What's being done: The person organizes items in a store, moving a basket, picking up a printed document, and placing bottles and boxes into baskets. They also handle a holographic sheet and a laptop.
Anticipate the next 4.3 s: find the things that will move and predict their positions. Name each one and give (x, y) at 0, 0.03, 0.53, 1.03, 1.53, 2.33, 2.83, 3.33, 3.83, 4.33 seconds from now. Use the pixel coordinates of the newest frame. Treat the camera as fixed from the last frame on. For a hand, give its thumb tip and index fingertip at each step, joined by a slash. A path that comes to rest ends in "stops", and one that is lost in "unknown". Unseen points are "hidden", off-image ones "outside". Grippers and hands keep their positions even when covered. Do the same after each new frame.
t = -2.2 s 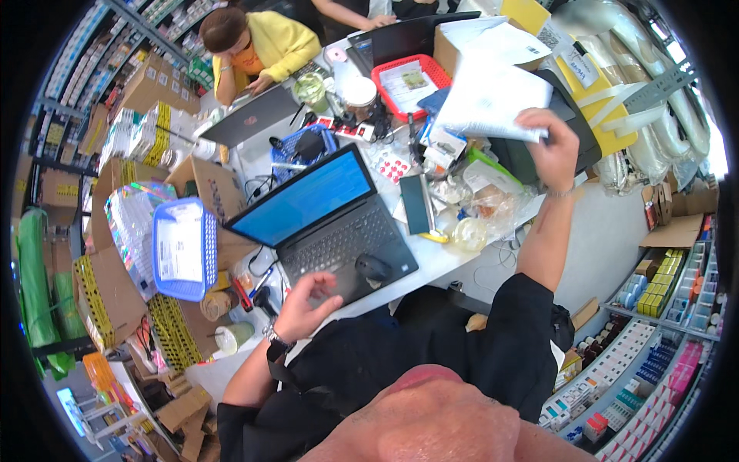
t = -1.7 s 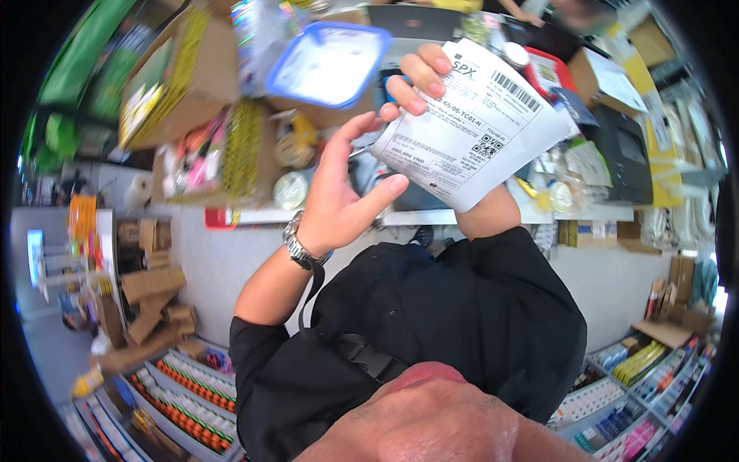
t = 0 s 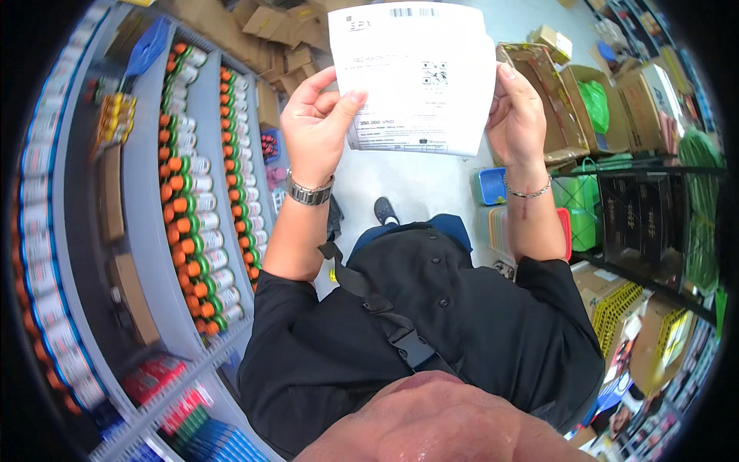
white printed shipping label: (410, 79) (410, 71) (436, 46) (425, 51) (425, 49) (424, 53) (363, 54) (377, 128) (380, 129) hidden
white printed shipping label: hidden hidden hidden hidden hidden hidden (443, 71) (425, 73) stops
left hand: (362, 93)/(343, 66) (358, 86)/(342, 61) (390, 37)/(383, 14) (381, 33)/(379, 17) (373, 30)/(380, 22) (373, 36)/(375, 27) (343, 51)/(353, 43) (371, 63)/(380, 48) (372, 64)/(381, 49) (371, 67)/(380, 54)
right hand: (508, 72)/(485, 65) (507, 68)/(483, 61) (510, 53)/(498, 44) (485, 50)/(476, 42) (488, 53)/(479, 46) (492, 59)/(483, 51) (501, 58)/(489, 49) (489, 57)/(481, 49) (491, 59)/(483, 52) (486, 63)/(478, 57)

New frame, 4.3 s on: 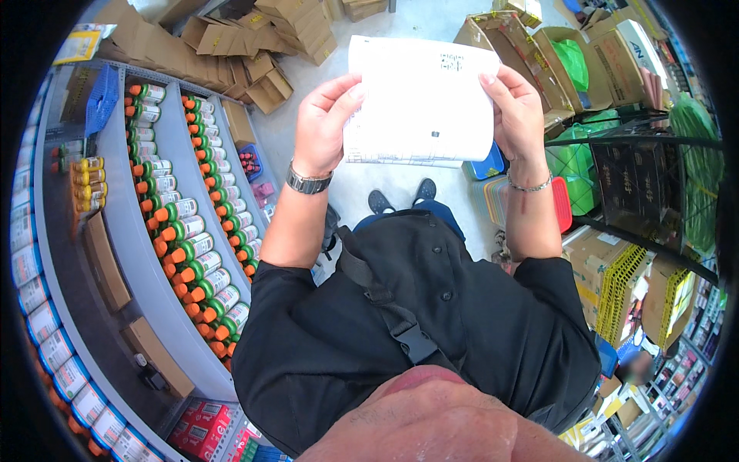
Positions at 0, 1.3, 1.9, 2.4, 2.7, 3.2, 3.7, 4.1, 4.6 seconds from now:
white printed shipping label: (420, 100) (431, 81) (515, 99) (530, 118) (530, 123) (534, 95) outside outside outside
red plastic basket: (560, 203) (560, 203) (560, 203) (564, 205) (568, 211) (570, 196) outside outside outside
blue plastic basket: hidden hidden hidden hidden hidden (529, 183) (415, 15) outside hidden
left hand: (360, 96)/(366, 77) (365, 87)/(360, 82) (439, 91)/(432, 87) (472, 99)/(466, 94) (480, 97)/(475, 93) (499, 86)/(493, 81) outside outside outside
right hand: (486, 73)/(474, 64) (459, 98)/(451, 100) (531, 233)/(536, 247) (525, 232)/(530, 244) (527, 237)/(524, 246) (526, 230)/(529, 229) (474, 54)/(475, 51) outside outside

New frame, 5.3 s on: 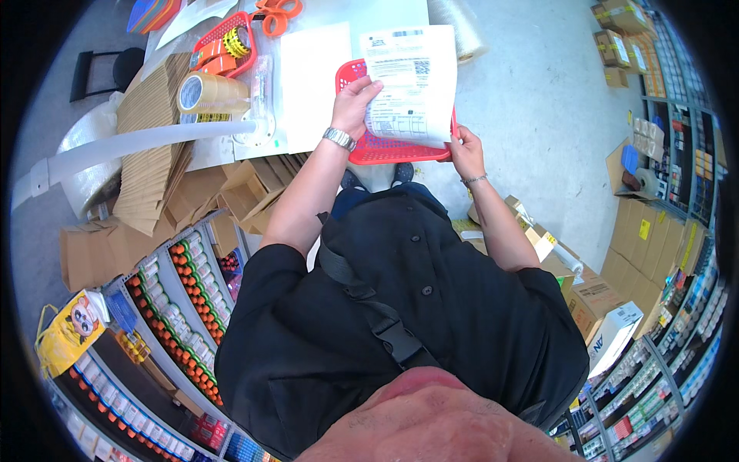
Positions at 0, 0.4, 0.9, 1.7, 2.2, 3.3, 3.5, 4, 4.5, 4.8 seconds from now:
white printed shipping label: hidden (380, 72) (391, 69) (393, 100) stops
white printed shipping label: (409, 85) (426, 103) (497, 97) (488, 50) (405, 40) (394, 20) stops
red plastic basket: (393, 121) (405, 119) (493, 103) (482, 58) (406, 45) (400, 23) stops
left hand: (380, 84)/(380, 78) (385, 101)/(387, 83) (365, 78)/(363, 57) (363, 113)/(364, 100) (318, 197)/(310, 189) (311, 306)/(288, 289) (266, 323)/(246, 318) (270, 345)/(262, 349) (250, 333)/(250, 336) (248, 335)/(247, 336)
right hand: (445, 134)/(447, 144) (454, 144)/(452, 147) (527, 147)/(522, 145) (527, 96)/(523, 92) (443, 37)/(441, 39) (240, 266)/(242, 263) (262, 311)/(256, 311) (124, 339)/(116, 336) (95, 291)/(91, 287) (99, 306)/(97, 305)

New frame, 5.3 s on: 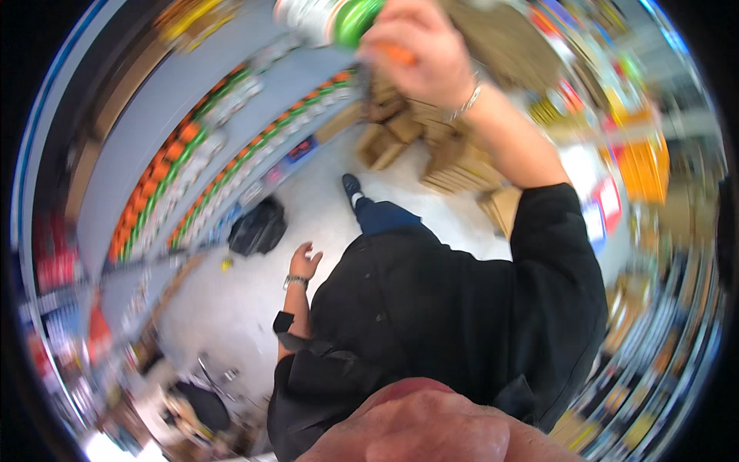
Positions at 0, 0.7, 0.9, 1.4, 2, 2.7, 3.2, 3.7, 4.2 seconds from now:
green mouthwash bottle with orange cap: (341, 17) (604, 238) (590, 233) (572, 229) (584, 230) stops
left hand: (321, 254)/(310, 244) (378, 240)/(368, 227) (436, 222)/(426, 207) (470, 215)/(461, 198) (540, 223)/(533, 214) (552, 214)/(545, 207) (386, 198)/(380, 182) (300, 184)/(299, 181) (269, 158)/(267, 158)
right hand: (373, 48)/(374, 28) (612, 240)/(613, 243) (602, 235)/(601, 237) (585, 229)/(585, 230) (592, 213)/(596, 206) (532, 149)/(528, 145) (351, 27)/(343, 8) outside outside

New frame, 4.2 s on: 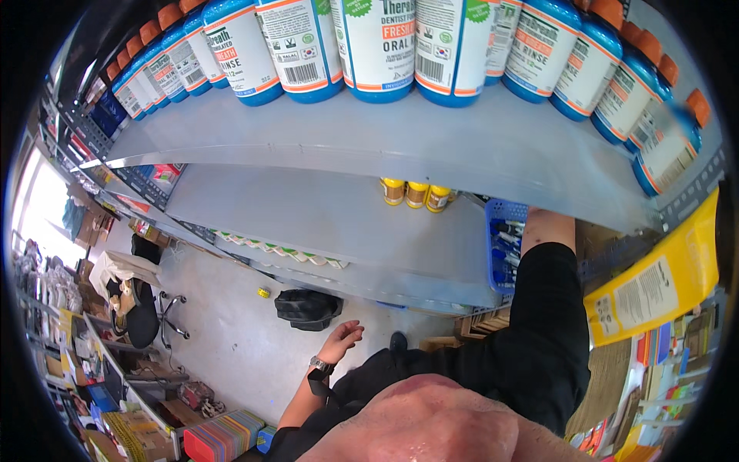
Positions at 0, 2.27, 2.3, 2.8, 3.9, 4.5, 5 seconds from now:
green mouthwash bottle with orange cap: hidden (300, 362) (314, 371) outside outside hidden hidden
blue mouthwash bottle with orange cap: hidden outside (478, 461) outside outside outside outside
left hand: (358, 332)/(359, 322) (267, 343)/(344, 374) (282, 351)/(358, 385) outside outside unknown
right hand: (528, 133)/(534, 123) (412, 432)/(482, 430) (410, 452)/(477, 453) outside outside outside outside

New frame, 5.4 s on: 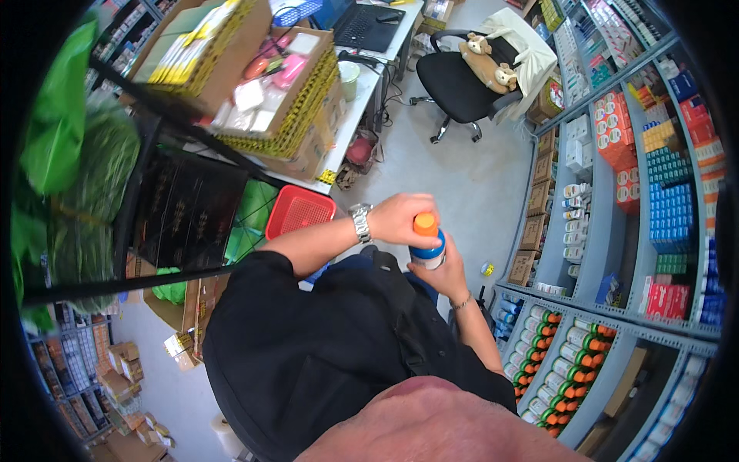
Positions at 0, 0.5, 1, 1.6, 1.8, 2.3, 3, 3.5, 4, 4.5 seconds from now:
blue mouthwash bottle with orange cap: (427, 241) (471, 96) (390, 46) (355, 52) (353, 53) (354, 53) (354, 53) (354, 53) (354, 53) hidden
holographic sticker sheet: hidden hidden (235, 15) (235, 15) (235, 14) outside outside outside outside outside
left hand: (436, 241)/(435, 220) (488, 84)/(475, 80) (402, 41)/(394, 45) (358, 46)/(358, 51) (356, 50)/(355, 52) (355, 18)/(343, 13) outside outside outside outside
right hand: (412, 262)/(434, 228) (465, 126)/(455, 103) (418, 52)/(407, 32) outside (261, 13)/(244, 16) outside outside outside outside outside

